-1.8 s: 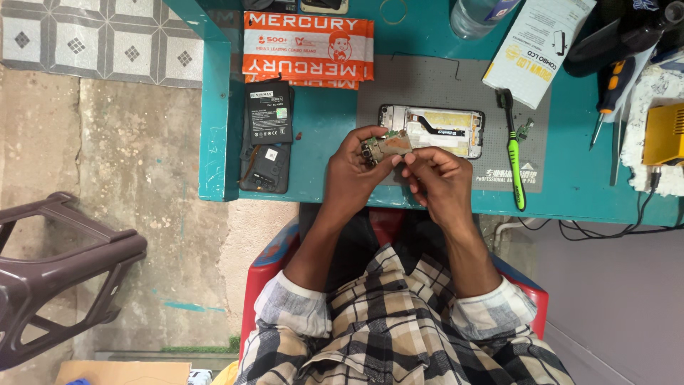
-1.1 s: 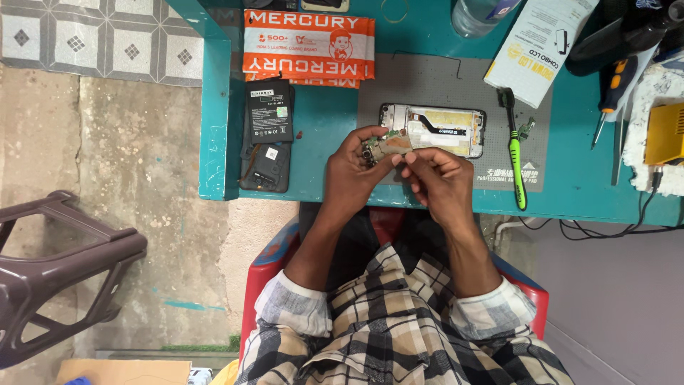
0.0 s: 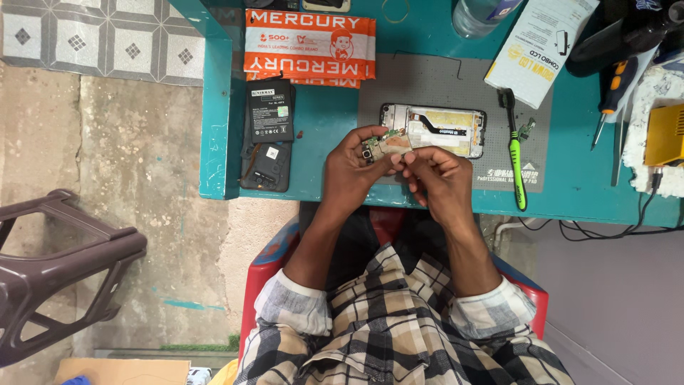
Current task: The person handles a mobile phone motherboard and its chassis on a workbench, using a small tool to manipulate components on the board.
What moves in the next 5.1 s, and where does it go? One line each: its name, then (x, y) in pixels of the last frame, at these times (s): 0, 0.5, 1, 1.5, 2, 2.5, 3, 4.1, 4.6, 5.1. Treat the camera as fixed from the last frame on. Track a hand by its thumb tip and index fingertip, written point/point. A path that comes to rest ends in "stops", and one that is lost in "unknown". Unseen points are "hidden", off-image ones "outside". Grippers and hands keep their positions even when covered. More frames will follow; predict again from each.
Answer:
left hand: (395, 156)/(384, 129) (395, 155)/(384, 130) (395, 155)/(384, 129) (394, 155)/(388, 130) (382, 149)/(388, 128) (365, 147)/(386, 132) (375, 152)/(386, 129) (384, 157)/(385, 126) (389, 158)/(386, 127) (390, 159)/(388, 127)
right hand: (411, 157)/(405, 159) (413, 153)/(403, 159) (412, 158)/(407, 160) (417, 155)/(410, 158) (420, 151)/(409, 157) (423, 153)/(415, 156) (424, 152)/(416, 156) (423, 153)/(415, 156) (425, 154)/(415, 157) (417, 154)/(413, 156)

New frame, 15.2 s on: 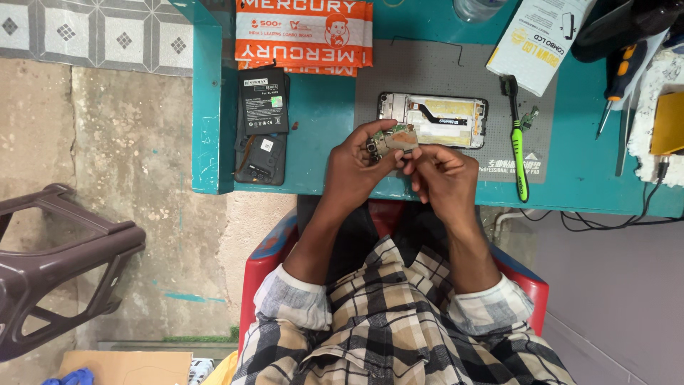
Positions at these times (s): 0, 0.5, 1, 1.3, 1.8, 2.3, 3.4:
green phone motherboard with metal shields: (392, 141) (392, 132) (380, 129) (373, 126) (368, 118) (356, 102) (350, 111)
left hand: (401, 152)/(394, 122) (390, 144)/(385, 119) (375, 142)/(377, 129) (362, 140)/(369, 130) (373, 137)/(369, 120) (352, 103)/(348, 94) (334, 109)/(333, 99)
right hand: (419, 152)/(409, 154) (430, 143)/(417, 140) (450, 146)/(440, 141) (451, 147)/(440, 142) (451, 148)/(439, 143) (454, 149)/(442, 144) (453, 153)/(443, 148)

